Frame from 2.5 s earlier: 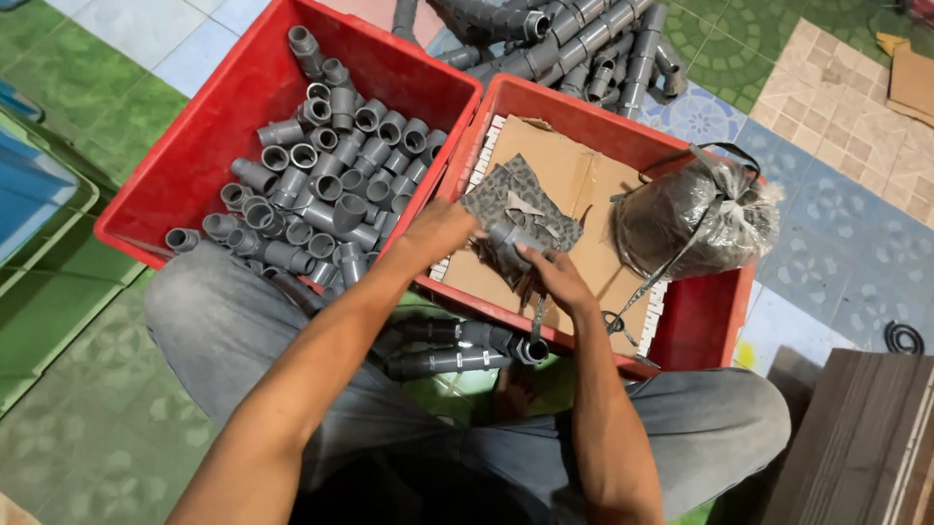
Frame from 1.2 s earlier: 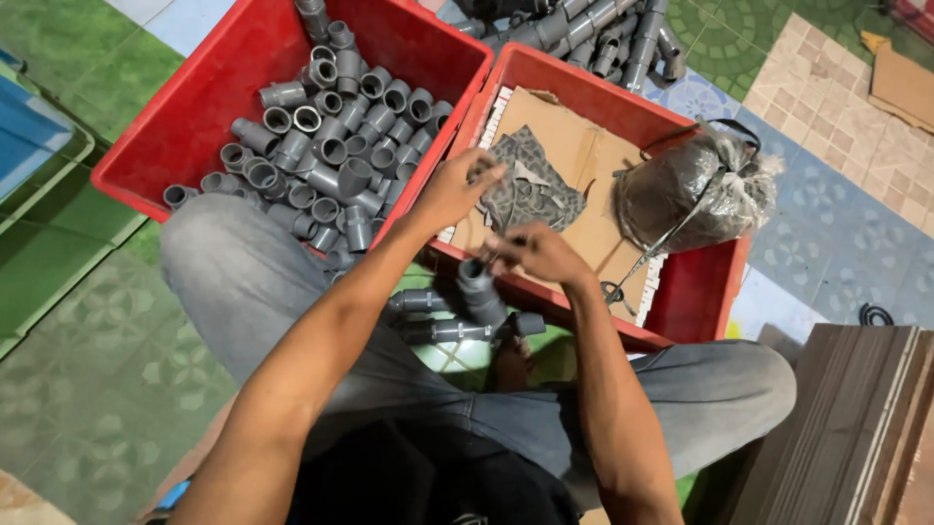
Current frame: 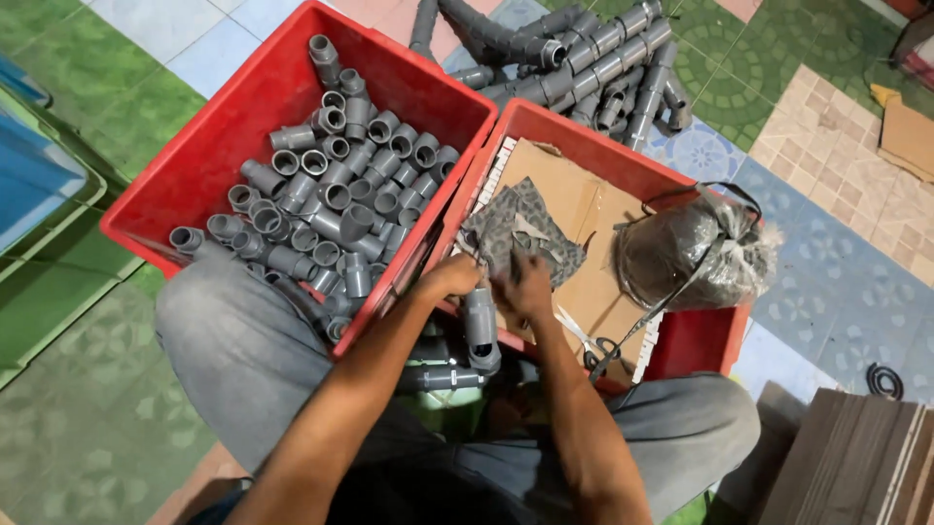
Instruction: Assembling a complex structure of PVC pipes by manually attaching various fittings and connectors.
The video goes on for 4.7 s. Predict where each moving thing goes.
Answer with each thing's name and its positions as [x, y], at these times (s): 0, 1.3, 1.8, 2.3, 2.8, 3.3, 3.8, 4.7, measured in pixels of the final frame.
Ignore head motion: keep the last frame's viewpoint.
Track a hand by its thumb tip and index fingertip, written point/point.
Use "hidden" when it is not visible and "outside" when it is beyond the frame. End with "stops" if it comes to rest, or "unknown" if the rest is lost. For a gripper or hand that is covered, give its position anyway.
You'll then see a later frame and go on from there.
gray PVC socket fitting: [479, 311] [472, 341] [472, 344] [495, 356] [519, 368] [544, 381] stops
gray PVC socket fitting: hidden hidden hidden hidden [357, 236] [455, 231] [477, 251] [499, 261]
gray plastic twine: [479, 270] [477, 302] [470, 294] [480, 298] [480, 298] [480, 298] [501, 318] [571, 344]
left hand: [492, 271]/[483, 283] [486, 295]/[471, 295] [470, 249]/[468, 252] [351, 271]/[340, 270] [345, 247]/[351, 254] [448, 253]/[455, 216] [467, 269]/[479, 236] [493, 280]/[506, 248]
right hand: [503, 269]/[514, 247] [495, 272]/[498, 267] [477, 244]/[483, 240] [357, 249]/[376, 250] [357, 246]/[367, 222] [480, 218]/[490, 241] [507, 273]/[497, 273] [537, 280]/[538, 275]

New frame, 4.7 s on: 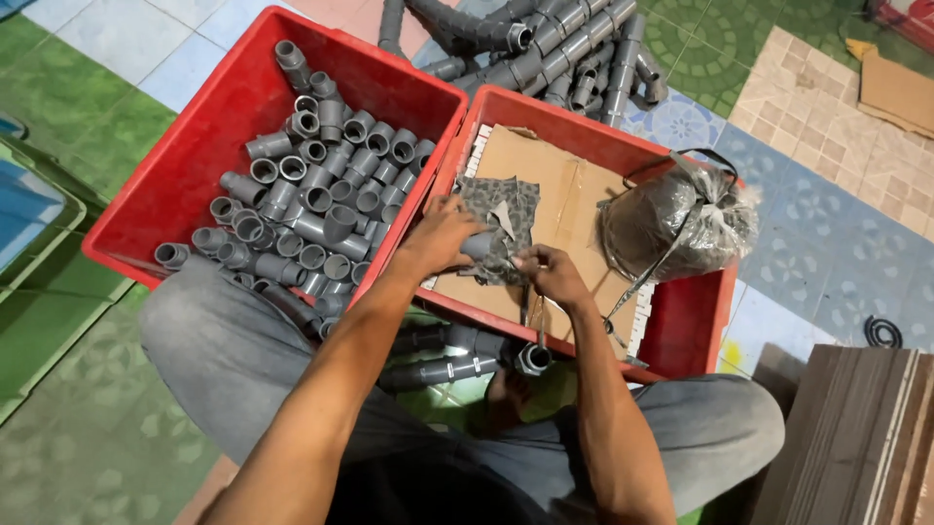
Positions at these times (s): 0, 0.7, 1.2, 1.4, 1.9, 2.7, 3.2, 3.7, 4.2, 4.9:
chain of strung gray PVC fittings: [450, 356] [450, 356] [450, 356] [450, 356] [450, 356] [474, 353] [465, 361] [442, 322] [442, 327] [439, 307]
gray PVC socket fitting: [534, 357] [534, 357] [534, 357] [534, 357] [510, 353] [516, 369] hidden hidden hidden hidden
gray PVC socket fitting: [476, 245] [481, 258] [472, 260] [479, 271] [503, 296] [512, 331] [498, 340] [470, 315] [463, 342] [461, 287]
gray plastic twine: [539, 314] [520, 316] [515, 317] [498, 320] [494, 256] [531, 297] [516, 342] [442, 304] [439, 312] [423, 252]
left hand: [472, 264]/[481, 232] [476, 285]/[480, 241] [447, 251]/[442, 249] [450, 212]/[452, 212] [493, 257]/[487, 230] [545, 296]/[511, 316] [532, 318]/[516, 330] [505, 243]/[480, 271] [507, 249]/[480, 282] [482, 205]/[456, 235]
right hand: [514, 260]/[515, 255] [469, 251]/[486, 275] [484, 249]/[494, 272] [482, 287]/[494, 275] [497, 254]/[501, 272] [583, 317]/[594, 323] [547, 219]/[538, 253] [470, 293]/[465, 278] [467, 299]/[493, 310] [458, 250]/[454, 253]

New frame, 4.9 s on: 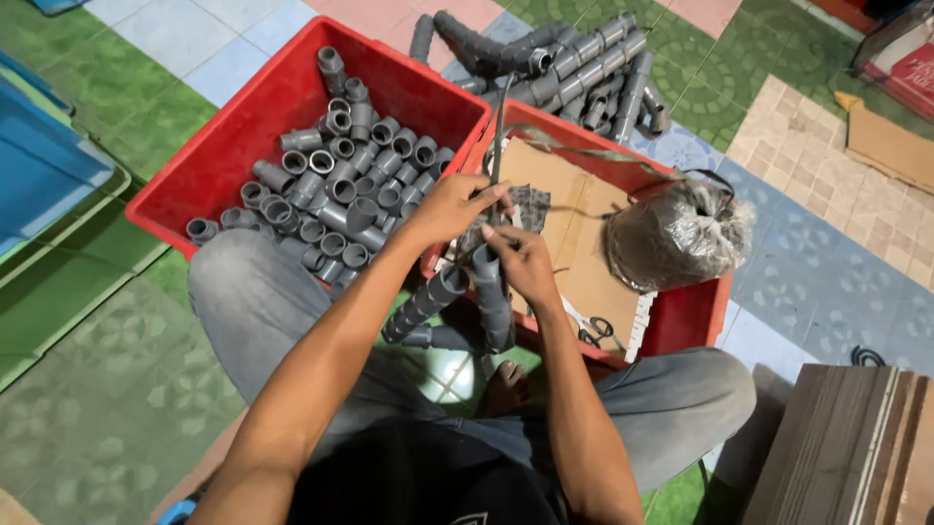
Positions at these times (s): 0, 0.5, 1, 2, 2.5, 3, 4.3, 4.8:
chain of strung gray PVC fittings: [450, 303] [454, 308] [456, 333] [458, 319] [457, 321] [444, 339] [453, 365] [431, 366]
gray PVC socket fitting: [485, 267] [491, 262] [474, 308] hidden hidden hidden hidden hidden
gray plastic twine: [496, 175] [504, 207] [496, 244] [481, 231] [488, 248] [481, 251] [456, 268] [358, 155]
left hand: [516, 183]/[489, 212] [472, 251]/[471, 262] [458, 220]/[460, 231] [456, 244]/[468, 247] [468, 248]/[476, 252] [455, 256]/[458, 269] [434, 226]/[444, 253] [362, 146]/[413, 191]
right hand: [485, 232]/[480, 236] [495, 225]/[489, 232] [479, 272]/[485, 290] [453, 242]/[457, 258] [452, 291]/[448, 283] [440, 287]/[450, 284] [482, 329]/[486, 310] [501, 288]/[522, 310]

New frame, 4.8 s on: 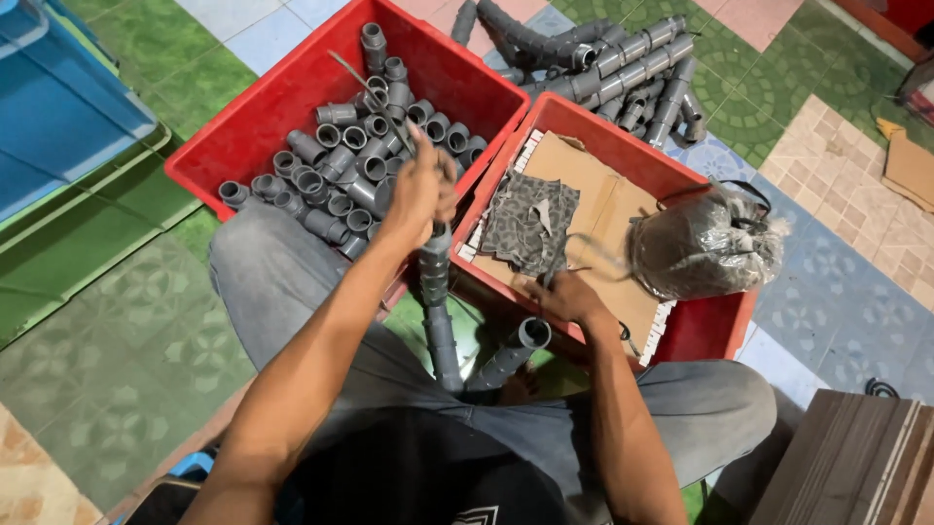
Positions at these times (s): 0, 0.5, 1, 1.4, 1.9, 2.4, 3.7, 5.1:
chain of strung gray PVC fittings: [450, 354] [443, 344] [445, 340] [443, 346] [439, 332] [440, 339] [454, 347] [457, 343]
gray plastic twine: [401, 139] [471, 240] [453, 225] [452, 233] [463, 194] [458, 204] [515, 215] [516, 232]
left hand: [407, 131]/[450, 180] [434, 136]/[464, 186] [406, 92]/[435, 139] [422, 97]/[448, 148] [421, 65]/[443, 127] [410, 31]/[440, 92] [489, 225]/[488, 220] [512, 255]/[498, 255]
right hand: [522, 286]/[540, 309] [433, 289]/[439, 248] [433, 295]/[437, 275] [428, 302]/[433, 282] [424, 264]/[439, 227] [413, 280]/[426, 270] [534, 289]/[538, 293] [516, 236]/[509, 240]

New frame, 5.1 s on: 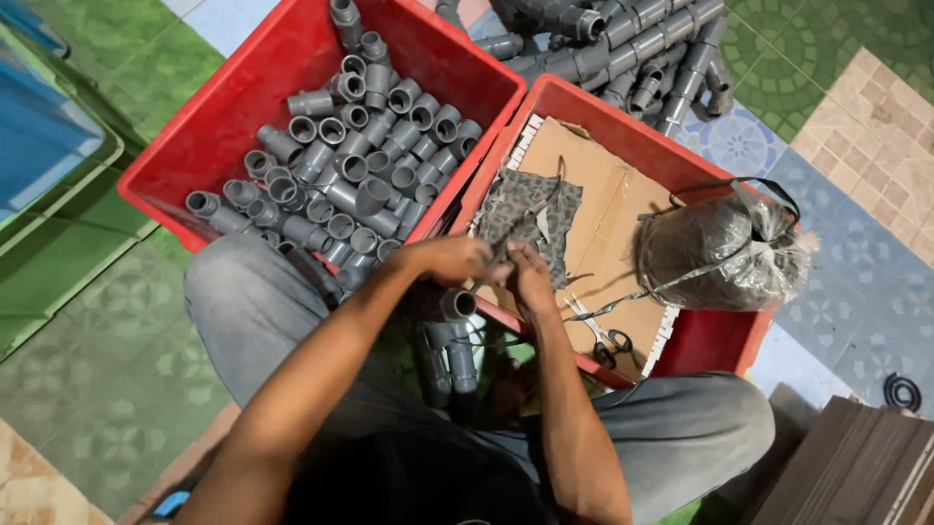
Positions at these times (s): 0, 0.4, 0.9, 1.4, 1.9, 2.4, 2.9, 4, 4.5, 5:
chain of strung gray PVC fittings: [450, 356] [449, 365] [454, 367] [454, 364] [455, 371] [462, 361] [463, 363] [431, 348] stops
gray PVC socket fitting: hidden hidden hidden hidden hidden hidden hidden hidden [362, 246] [381, 211]
gray plastic twine: [506, 248] [481, 298] [497, 303] [494, 294] [491, 298] [482, 301] [484, 298] hidden hidden hidden
left hand: [498, 287]/[486, 277] [446, 355]/[469, 315] [464, 370]/[470, 325] [493, 345]/[465, 320] [496, 287]/[485, 285] [478, 267]/[476, 268] [483, 277]/[481, 273] [362, 262]/[361, 265] [354, 258]/[353, 257] [389, 221]/[377, 205]
right hand: [509, 247]/[501, 250] [499, 256]/[496, 261] [501, 254]/[501, 272] [495, 267]/[497, 279] [501, 259]/[500, 263] [543, 263]/[533, 244] [504, 246]/[512, 232] [367, 252]/[368, 251] [377, 243]/[381, 245] [387, 241]/[387, 210]

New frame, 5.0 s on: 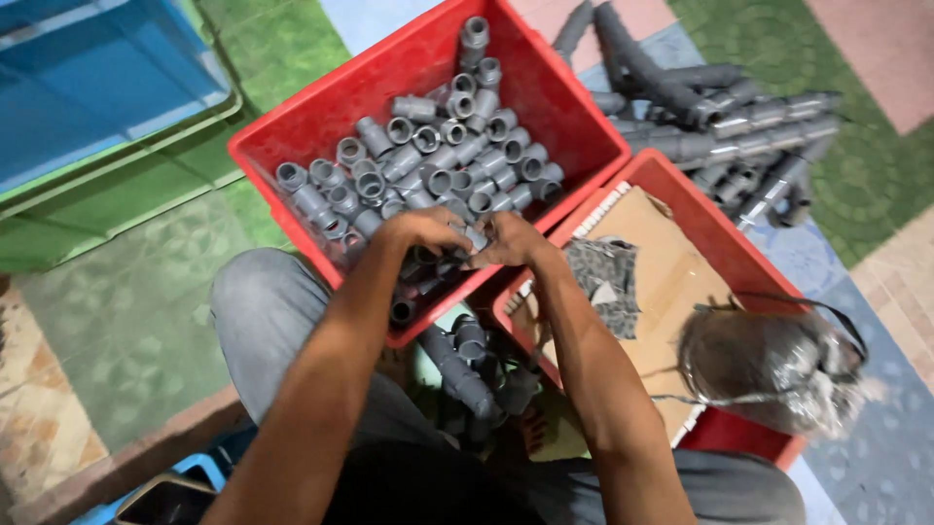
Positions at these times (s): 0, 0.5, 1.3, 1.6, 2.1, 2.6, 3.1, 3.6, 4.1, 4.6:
chain of strung gray PVC fittings: [467, 372] [467, 372] [479, 387] [487, 395] [497, 401] [499, 403] [499, 403] [499, 403] [499, 403] [503, 412]
gray PVC socket fitting: [473, 241] [546, 292] [555, 299] [574, 297] [569, 275] [571, 272] [574, 285] [578, 291] [578, 292] [557, 326]
gray plastic twine: hidden [548, 347] [560, 349] [577, 366] [587, 365] [589, 367] [585, 362] [585, 366] [582, 367] [554, 378]
left hand: [481, 255]/[466, 231] [526, 304]/[537, 271] [538, 320]/[565, 278] [562, 323]/[577, 277] [552, 290]/[572, 261] [547, 285]/[573, 250] [527, 285]/[546, 251] [544, 283]/[544, 280] [548, 281]/[538, 281] [596, 258]/[603, 255]
right hand: [472, 271]/[477, 240] [552, 304]/[565, 308] [593, 280]/[582, 287] [622, 289]/[612, 292] [621, 288]/[621, 287] [594, 290]/[597, 277] [573, 306]/[585, 291] [574, 310]/[581, 295] [576, 314]/[580, 301] [565, 354]/[557, 331]

